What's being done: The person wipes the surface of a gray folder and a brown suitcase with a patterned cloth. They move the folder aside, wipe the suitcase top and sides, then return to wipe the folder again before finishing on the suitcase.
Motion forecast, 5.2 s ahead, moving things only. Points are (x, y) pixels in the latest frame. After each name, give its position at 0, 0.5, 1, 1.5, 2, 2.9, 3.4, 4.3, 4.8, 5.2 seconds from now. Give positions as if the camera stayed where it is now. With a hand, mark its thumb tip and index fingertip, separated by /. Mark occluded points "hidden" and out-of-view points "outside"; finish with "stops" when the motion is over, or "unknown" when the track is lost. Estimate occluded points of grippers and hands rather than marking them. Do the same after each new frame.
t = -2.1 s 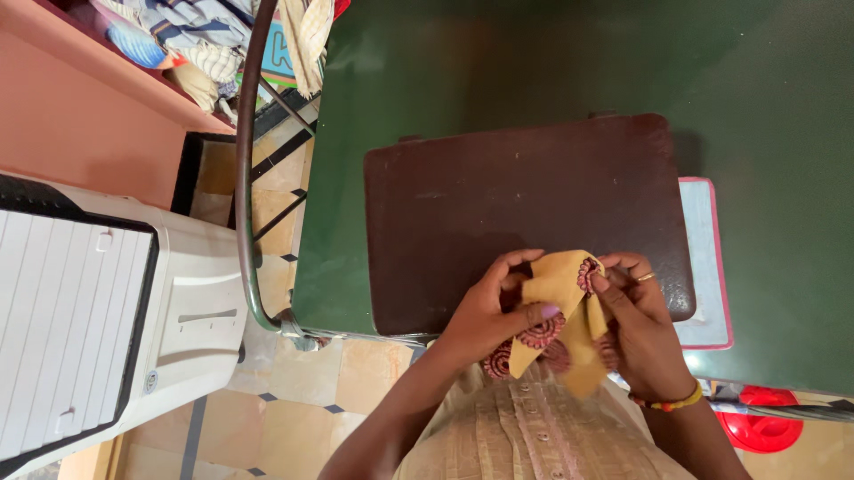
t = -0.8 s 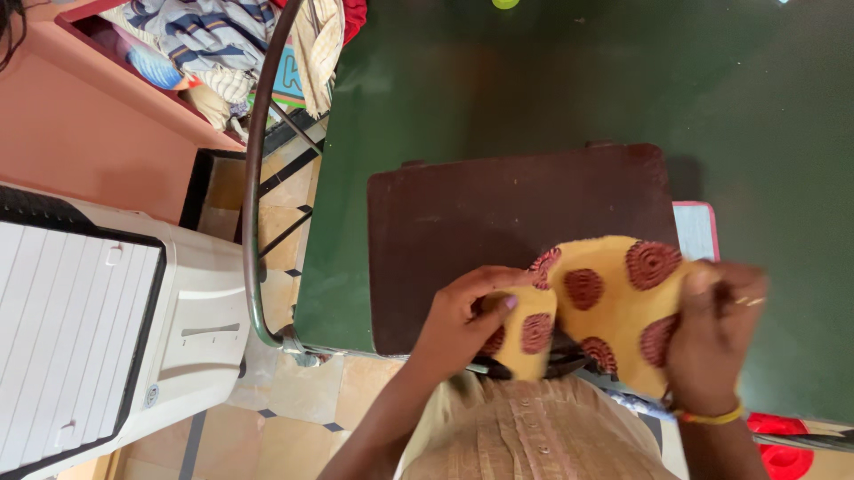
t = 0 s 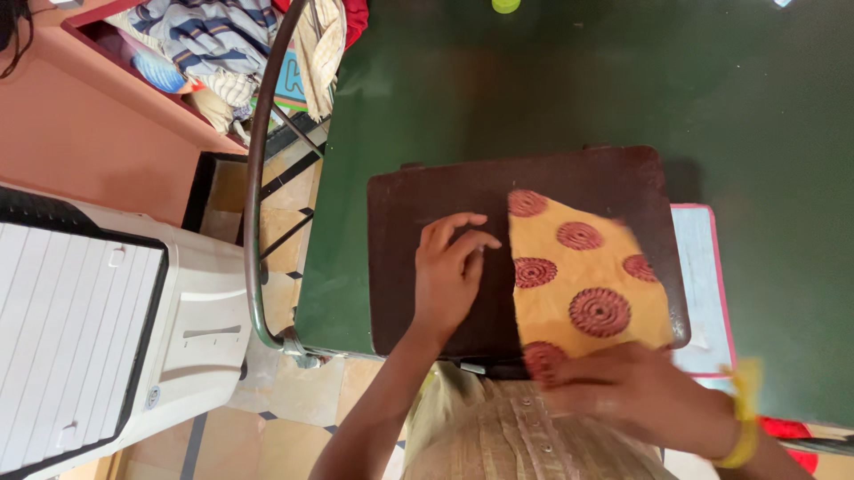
yellow cloth with red circular patterns: (584, 284) (581, 285) (577, 293) (578, 280) (577, 278) (551, 296) (542, 284) (426, 312) (498, 308) (573, 288)
left hand: (477, 250)/(492, 241) (507, 311)/(538, 292) (520, 309)/(524, 277) (520, 310)/(524, 300) (521, 307)/(529, 292) (522, 350)/(521, 336) (389, 296)/(392, 289) (349, 290)/(367, 278) (344, 297)/(339, 286) (479, 352)/(472, 330)
right hand: (587, 405)/(555, 392) (557, 367)/(526, 352) (554, 240)/(552, 228) (587, 303)/(587, 285) (596, 336)/(595, 319) (596, 340)/(603, 320) (536, 313)/(526, 286) (420, 357)/(408, 345) (494, 341)/(488, 333) (563, 325)/(566, 314)

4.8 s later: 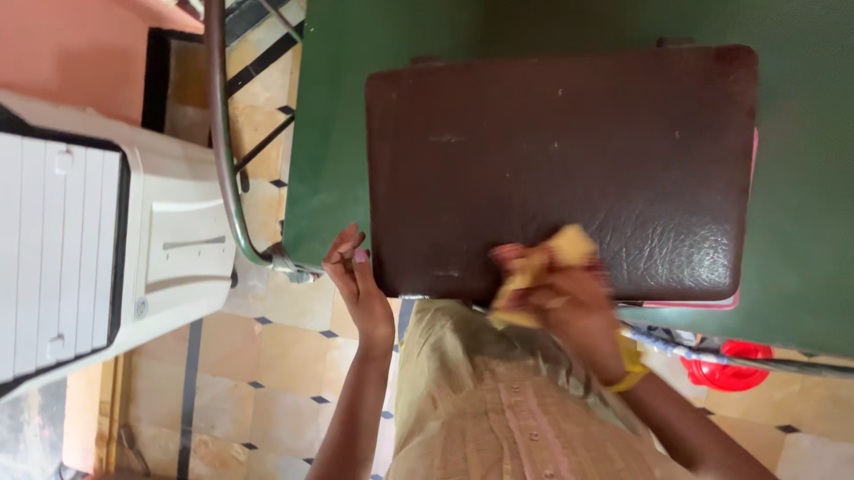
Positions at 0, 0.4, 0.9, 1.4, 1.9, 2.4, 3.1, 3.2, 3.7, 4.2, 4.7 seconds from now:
yellow cloth with red circular patterns: (540, 269) (637, 253) (561, 303) (557, 303) (555, 288) (556, 310) (585, 289) (564, 299) (637, 279) (578, 250) (639, 259)
left hand: (358, 253)/(351, 239) (518, 322)/(513, 299) (520, 317)/(524, 304) (488, 290)/(474, 280) (476, 283)/(474, 282) (489, 292)/(467, 277) (476, 290)/(458, 273) (478, 291)/(459, 274) (465, 272)/(446, 269) (426, 256)/(419, 237) (440, 261)/(423, 241)
right hand: (532, 307)/(527, 298) (619, 294)/(626, 283) (563, 325)/(567, 299) (561, 315)/(564, 289) (509, 296)/(515, 282) (566, 314)/(567, 300) (541, 322)/(536, 297) (581, 316)/(563, 305) (616, 335)/(632, 302) (539, 287)/(539, 280) (607, 286)/(614, 281)

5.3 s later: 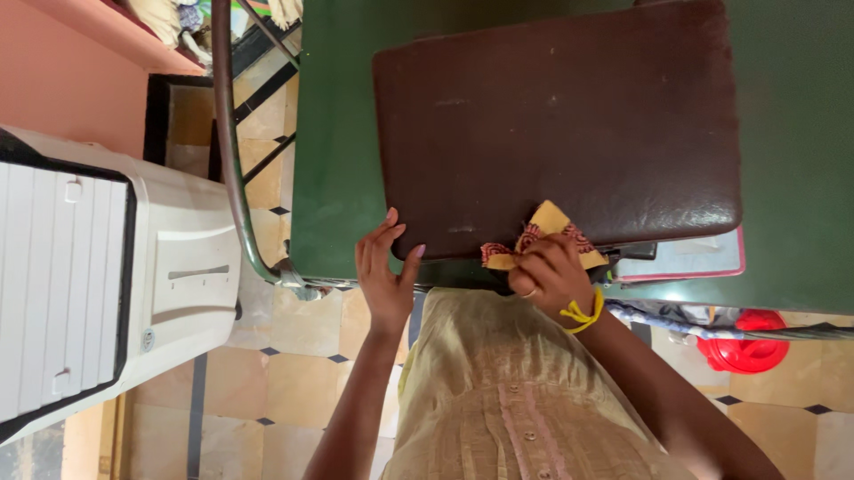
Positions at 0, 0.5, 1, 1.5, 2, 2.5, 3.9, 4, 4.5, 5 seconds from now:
yellow cloth with red circular patterns: (540, 236) (631, 249) (610, 232) (654, 236) (627, 267) (701, 266) (655, 248) (655, 248) (700, 280) outside
gray folder with pink edges: (697, 255) (697, 255) (697, 255) (697, 255) (697, 255) (697, 255) (641, 181) (638, 183) (698, 187) outside
left hand: (419, 245)/(401, 227) (417, 247)/(398, 232) (449, 246)/(443, 231) (622, 252)/(623, 208) (619, 233)/(605, 223) (648, 257)/(657, 237) (592, 223)/(567, 222) (586, 225)/(557, 228) (658, 237)/(620, 220) outside/(852, 144)
right hand: (520, 275)/(526, 276) (649, 255)/(652, 244) (624, 232)/(626, 219) (647, 254)/(691, 208) (661, 252)/(673, 245) (754, 277)/(769, 269) (661, 236)/(680, 234) (662, 235)/(678, 236) (718, 267)/(714, 274) outside

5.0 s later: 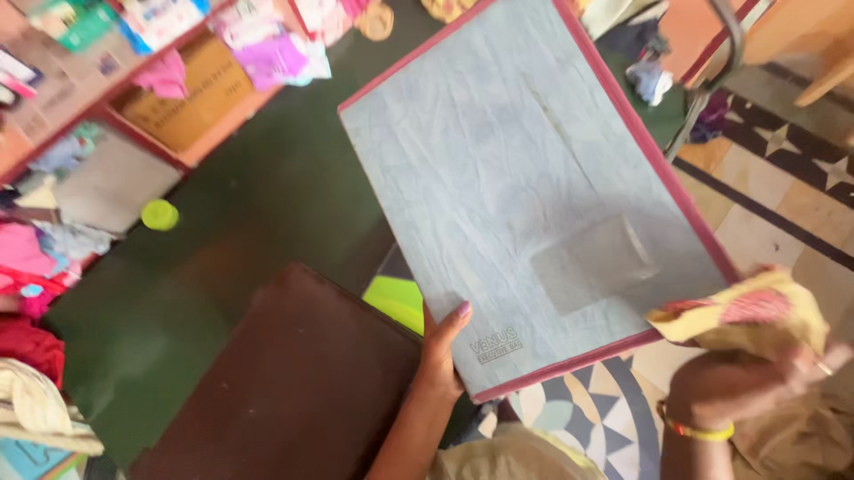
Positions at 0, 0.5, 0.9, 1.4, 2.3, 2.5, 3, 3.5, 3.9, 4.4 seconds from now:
yellow cloth with red circular patterns: (747, 317) outside outside hidden outside hidden hidden outside (528, 360) (519, 396)
gray folder with pink edges: (527, 207) (701, 176) (747, 71) outside hidden hidden hidden outside (543, 154) (469, 303)
left hand: (462, 312)/(452, 274) (475, 323)/(525, 298) (500, 293)/(576, 270) (542, 255)/(603, 195) (641, 276)/(464, 114) (716, 378)/(546, 86) (672, 293)/(575, 98) (549, 335)/(507, 206) (417, 372)/(402, 292) (437, 335)/(422, 317)
right hand: (802, 350)/(804, 314) outside outside unknown

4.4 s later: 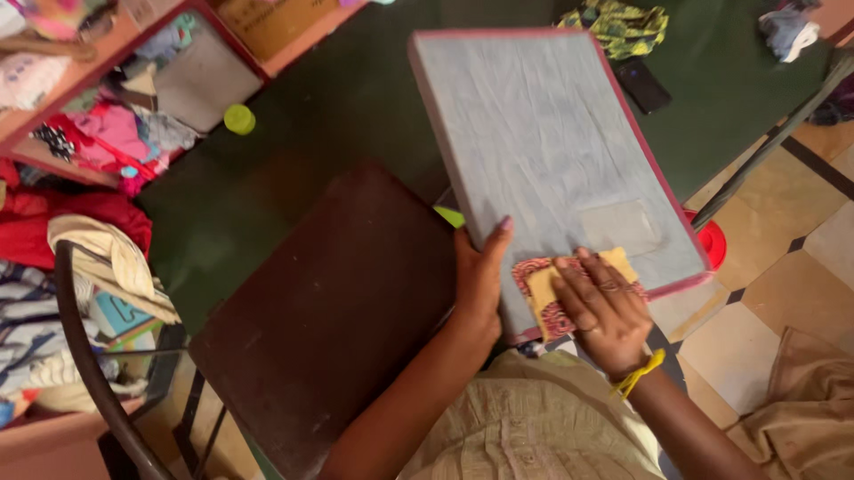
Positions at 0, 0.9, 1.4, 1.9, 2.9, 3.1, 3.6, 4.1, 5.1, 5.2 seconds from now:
yellow cloth with red circular patterns: (571, 289) (527, 282) (514, 259) (480, 247) (408, 295) (393, 288) (323, 329) (404, 259) (305, 370) (291, 378)
gray folder with pink edges: (554, 173) (493, 223) (488, 218) stops
left hand: (504, 224)/(486, 217) (519, 314)/(511, 316) (526, 295)/(522, 285) (471, 281)/(445, 261) (280, 362)/(272, 353) (269, 374)/(241, 364) (263, 377)/(246, 364) (247, 382)/(240, 363) (189, 423)/(227, 357) (188, 428)/(224, 360)
right hand: (562, 297)/(557, 286) (528, 299)/(520, 294) (509, 263)/(506, 257) (524, 229)/(481, 231) (390, 326)/(375, 293) (374, 315)/(359, 279) (318, 365)/(295, 338) (396, 284)/(381, 250) (336, 410)/(295, 430) (317, 416)/(281, 431)

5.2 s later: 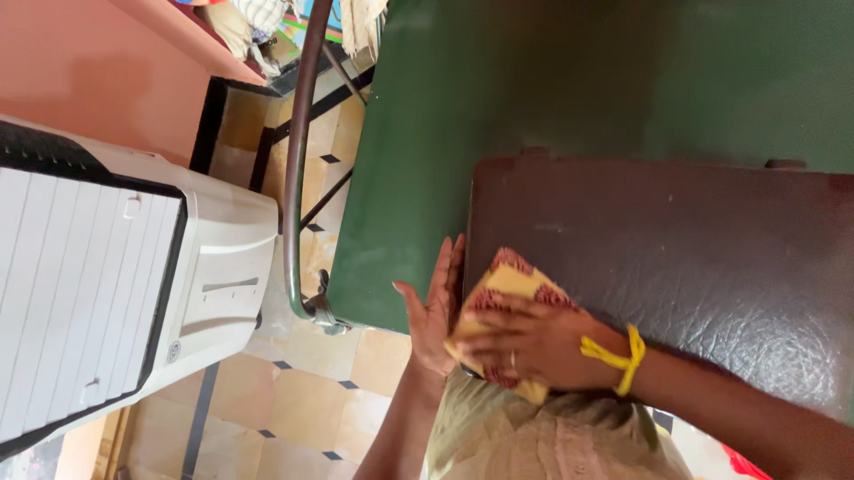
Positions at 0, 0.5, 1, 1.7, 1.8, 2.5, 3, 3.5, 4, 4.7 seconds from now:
yellow cloth with red circular patterns: (514, 317) (520, 206) (535, 207) (784, 220) (737, 220) (790, 225) (730, 326) (802, 278) (670, 197) (498, 262)
left hand: (390, 280)/(453, 238) (462, 283)/(441, 248) (540, 313)/(501, 258) (544, 306)/(520, 257) (548, 309)/(521, 258) (616, 325)/(597, 269) (614, 327)/(599, 266) (553, 337)/(540, 289) (540, 383)/(537, 309) (506, 375)/(479, 298)
right hand: (516, 378)/(472, 361) (492, 237)/(473, 189) (495, 239)/(492, 190) (751, 211)/(790, 170) (683, 223)/(700, 185) (777, 233)/(803, 192) (678, 336)/(696, 286) (747, 284)/(781, 231) (613, 203)/(635, 155) (471, 314)/(450, 276)

